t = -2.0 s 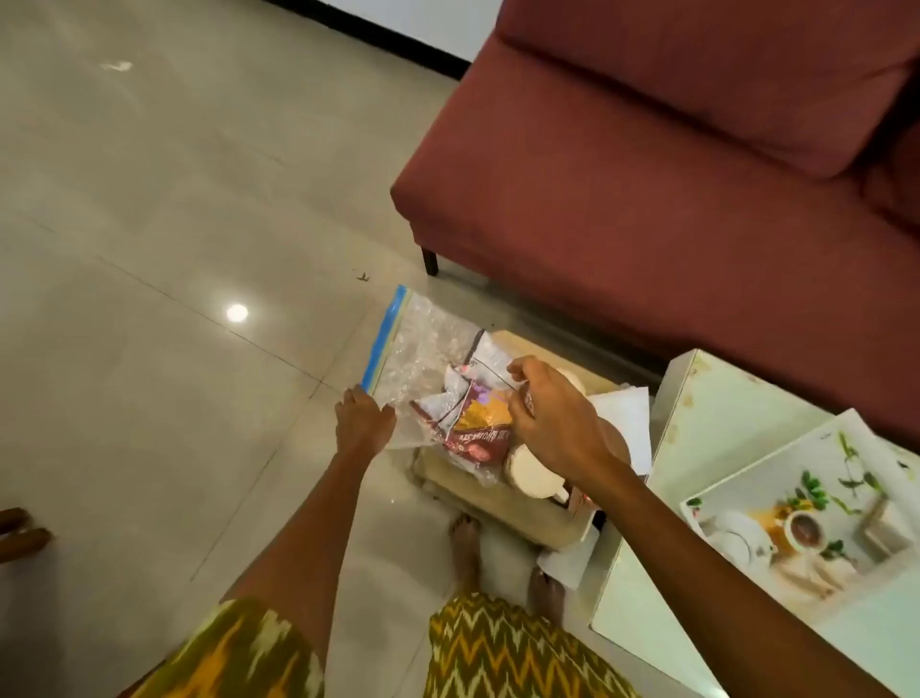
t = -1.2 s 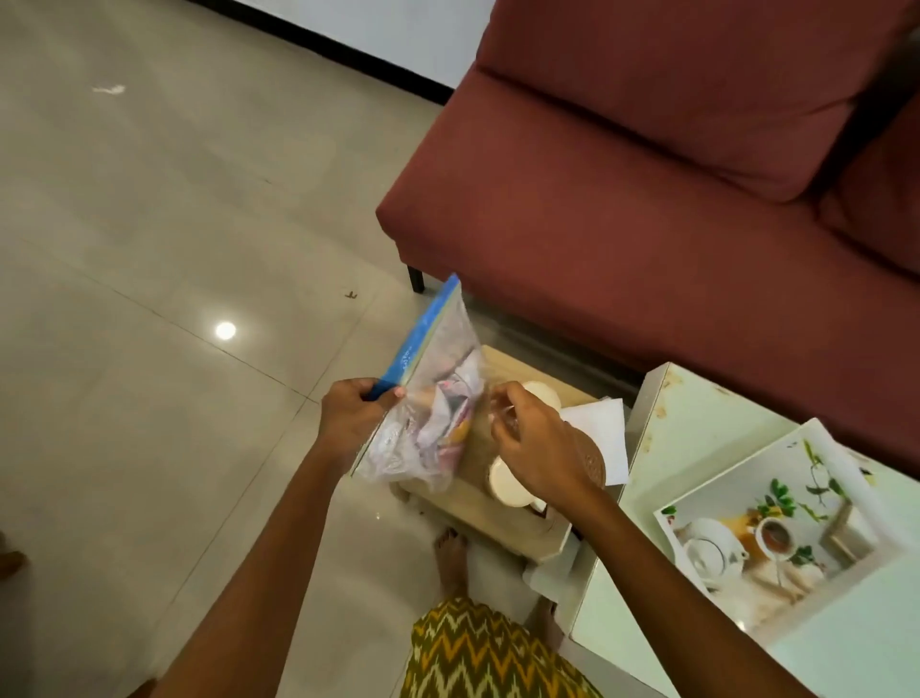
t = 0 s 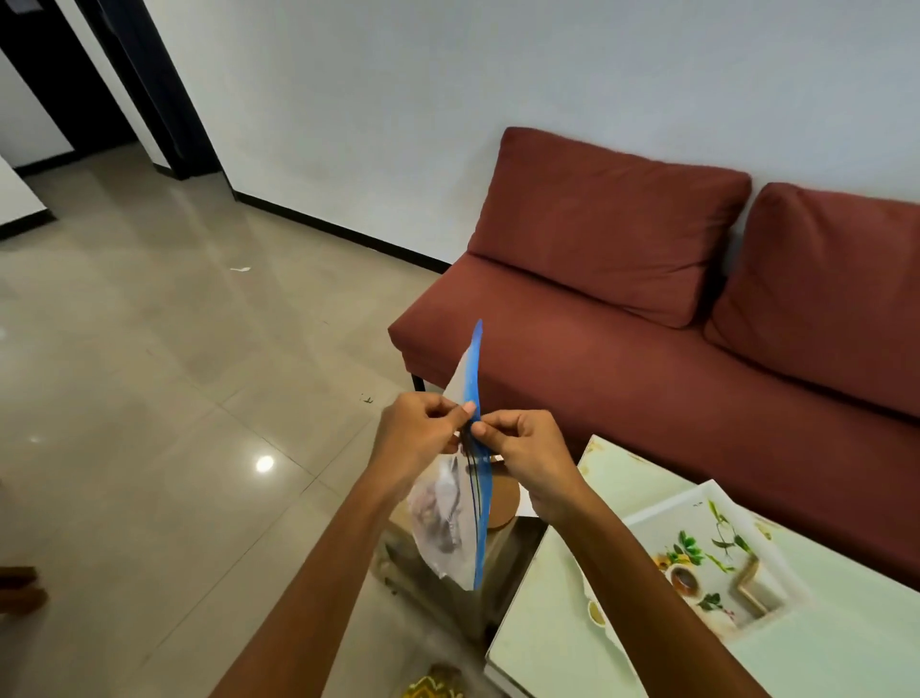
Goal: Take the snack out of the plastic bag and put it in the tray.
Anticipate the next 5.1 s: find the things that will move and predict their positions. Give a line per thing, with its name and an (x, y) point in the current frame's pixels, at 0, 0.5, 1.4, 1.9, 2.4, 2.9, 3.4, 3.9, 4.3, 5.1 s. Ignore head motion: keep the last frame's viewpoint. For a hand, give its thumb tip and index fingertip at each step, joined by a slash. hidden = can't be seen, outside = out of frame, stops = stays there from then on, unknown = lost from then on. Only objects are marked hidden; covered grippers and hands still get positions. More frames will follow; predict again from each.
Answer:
clear zip bag with blue seal: (454, 486) (497, 501) (491, 478) (481, 511) (510, 502) (621, 503) (711, 541) (747, 569) (737, 566) (722, 499)
red and yellow aloo bhujia packet: hidden hidden hidden hidden hidden hidden hidden hidden (683, 542) (895, 509)
black salted peanuts packet: hidden hidden hidden hidden (525, 472) (618, 474) (707, 498) (745, 508) (735, 501) (700, 472)
left hand: (473, 401)/(472, 416) (488, 405)/(479, 412) (459, 408)/(471, 417) (475, 415)/(480, 427) (452, 379)/(462, 387) (549, 389)/(566, 399) (657, 423)/(665, 434) (685, 438)/(683, 447) (678, 439)/(673, 451) (657, 432)/(651, 435)
right hand: (471, 421)/(458, 428) (491, 432)/(473, 433) (508, 428)/(497, 429) (516, 479)/(502, 455) (609, 531)/(599, 526) (707, 563)/(688, 570) (683, 529)/(660, 516) (637, 551)/(625, 510) (670, 561)/(657, 526) (851, 559)/(885, 535)

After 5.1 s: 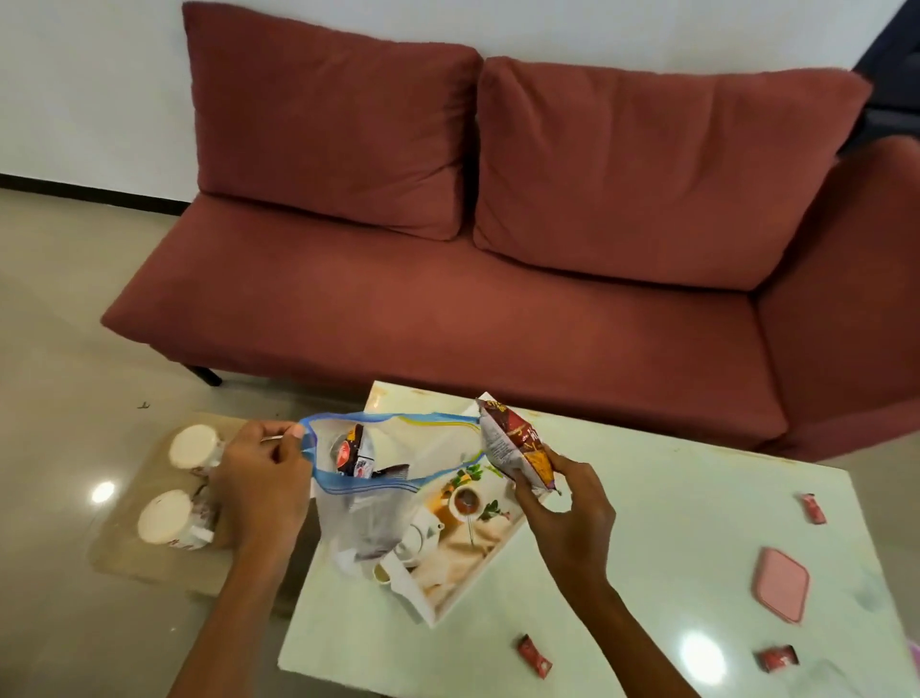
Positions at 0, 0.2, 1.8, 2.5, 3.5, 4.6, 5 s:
clear zip bag with blue seal: (381, 475) (394, 446) (458, 457) (497, 480) (434, 473) (439, 443) (454, 444)
red and yellow aloo bhujia packet: (515, 443) (556, 427) (549, 451) (539, 445) stops
black salted peanuts packet: (354, 452) (376, 431) (446, 440) (449, 459) (497, 451) (509, 415) (509, 411)
red and yellow aloo bhujia packet: (379, 507) (407, 465) (464, 468) hidden (432, 470) (444, 448) (447, 449)
left hand: (286, 426)/(289, 428) (302, 411)/(298, 415) (390, 423)/(388, 422) (431, 444)/(429, 446) (392, 438)/(382, 440) (374, 429)/(371, 430) (391, 430)/(392, 433)
right hand: (513, 487)/(538, 453) (552, 457)/(579, 440) (519, 495)/(529, 452) (449, 503)/(436, 484) (500, 471)/(509, 450) (512, 414)/(518, 412) (523, 382)/(533, 373)

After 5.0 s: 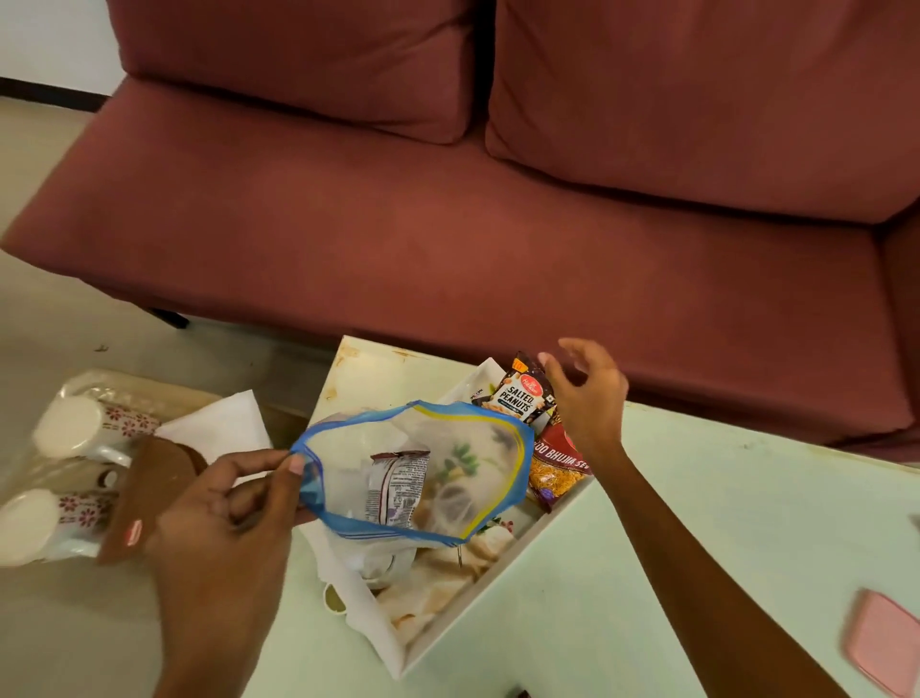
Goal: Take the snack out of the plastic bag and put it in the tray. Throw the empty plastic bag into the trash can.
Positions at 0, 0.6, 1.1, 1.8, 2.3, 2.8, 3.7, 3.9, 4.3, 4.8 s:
clear zip bag with blue seal: (410, 479) (459, 611) (447, 646) (370, 575) (371, 541) (380, 540) outside (306, 694) outside outside
red and yellow aloo bhujia packet: (395, 489) (456, 523) (402, 578) (632, 447) (542, 446) (518, 448) stops
left hand: (292, 453)/(290, 462) (337, 543)/(332, 529) (330, 550)/(316, 531) (206, 528)/(210, 528) (226, 499)/(229, 490) (243, 492)/(264, 484) (240, 571)/(221, 581) (245, 664)/(261, 590) unknown
right hand: (542, 356)/(558, 342) (425, 559)/(404, 549) (427, 569)/(390, 556) (673, 432)/(686, 410) (555, 450)/(558, 443) (529, 453)/(543, 443) outside/(330, 517) (309, 678)/(246, 535) outside unknown

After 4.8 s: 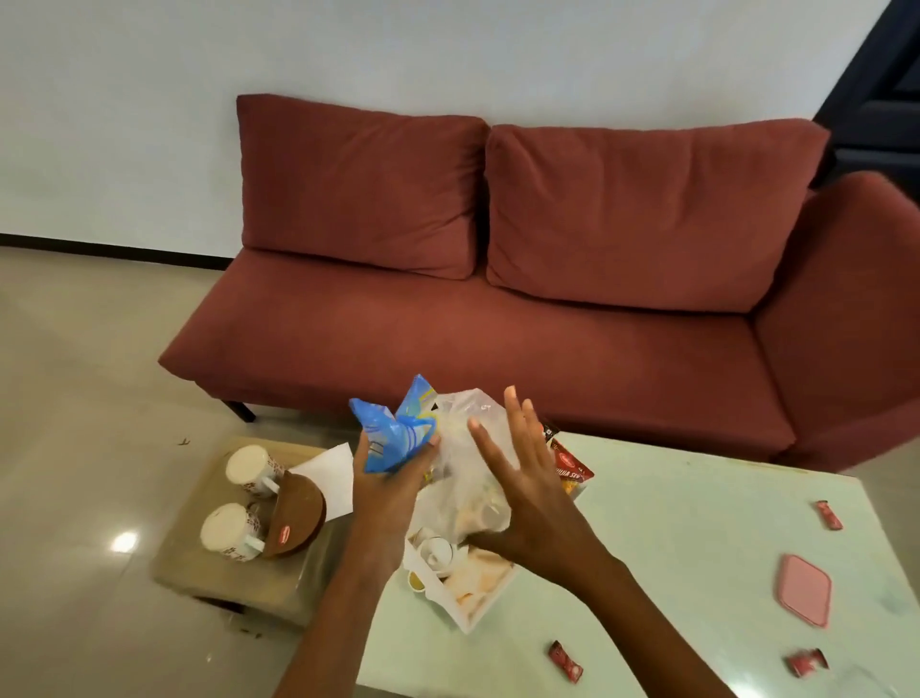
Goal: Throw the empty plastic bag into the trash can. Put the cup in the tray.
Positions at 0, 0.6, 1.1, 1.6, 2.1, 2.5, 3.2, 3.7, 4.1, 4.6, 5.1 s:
clear zip bag with blue seal: (443, 453) (421, 473) (491, 501) outside outside outside outside outside outside outside hidden
left hand: (442, 436)/(408, 410) (443, 511)/(435, 462) (498, 517)/(472, 476) outside outside outside outside outside outside outside outside
right hand: (450, 532)/(470, 412) (410, 503)/(416, 471) (509, 586)/(554, 476) outside outside outside outside outside outside outside (840, 637)/(826, 588)

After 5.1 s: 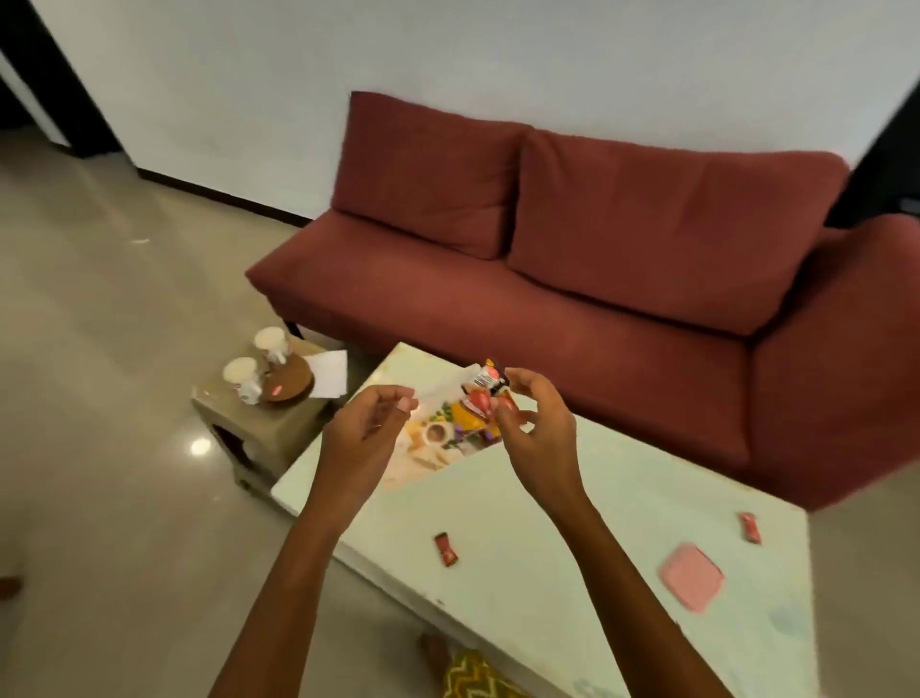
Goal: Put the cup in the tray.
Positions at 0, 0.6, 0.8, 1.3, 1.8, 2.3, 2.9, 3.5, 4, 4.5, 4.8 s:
white mug with red flowers: (273, 344) (273, 344) (273, 344) (271, 343) (274, 347) (261, 315) (367, 350) (433, 435) stops
white mug with red flowers: (243, 379) (243, 379) (243, 379) (246, 376) (254, 379) (232, 354) (307, 350) (369, 408) (382, 407) (405, 399) (412, 403)
left hand: (409, 398)/(416, 394) (209, 319)/(214, 315) (202, 326)/(196, 320) (250, 369)/(225, 356) (258, 371)/(236, 359) (239, 346)/(218, 334) (314, 347)/(297, 327) (382, 407)/(366, 388) (400, 402)/(373, 390) (423, 382)/(388, 389) (430, 383)/(396, 392)
right hand: (498, 397)/(503, 369) (277, 302)/(285, 288) (245, 307)/(265, 297) (252, 351)/(283, 321) (253, 352)/(277, 327) (238, 319)/(269, 297) (343, 355)/(377, 326) (434, 445)/(428, 408) (447, 444)/(426, 410) (441, 459)/(455, 425) (445, 458)/(457, 428)

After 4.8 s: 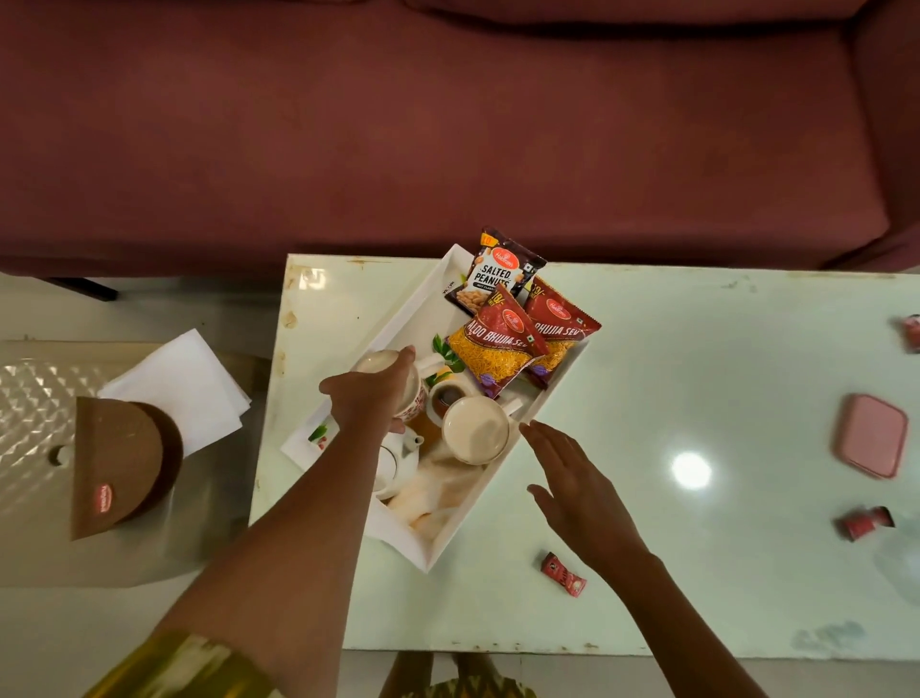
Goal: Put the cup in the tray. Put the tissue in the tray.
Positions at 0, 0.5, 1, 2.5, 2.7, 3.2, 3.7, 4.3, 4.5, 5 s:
white mug with red flowers: (391, 381) (412, 372) stops
brown semicircular tissue holder: (125, 465) (125, 465) (125, 465) (41, 482) (58, 483) (309, 463) (307, 474) (177, 510) stops
white paper tissues: (183, 390) (183, 390) (183, 390) (183, 390) (183, 390) (183, 390) (183, 390) (165, 406) (179, 402) (167, 402)
left hand: (415, 342)/(350, 378) (434, 332)/(372, 368) (322, 431)/(302, 464) (72, 570)/(83, 580) (89, 561)/(95, 577) (181, 519)/(183, 537) (191, 515)/(193, 530) (135, 504)/(129, 525) (126, 499)/(128, 515) (135, 487)/(138, 497)
right hand: (529, 485)/(523, 419) (523, 465)/(519, 408) (432, 454)/(422, 397) (77, 481)/(157, 443) (105, 490)/(172, 450) (359, 491)/(387, 448) (351, 491)/(393, 441) (162, 398)/(229, 351) (172, 388)/(229, 355) (165, 387)/(185, 366)

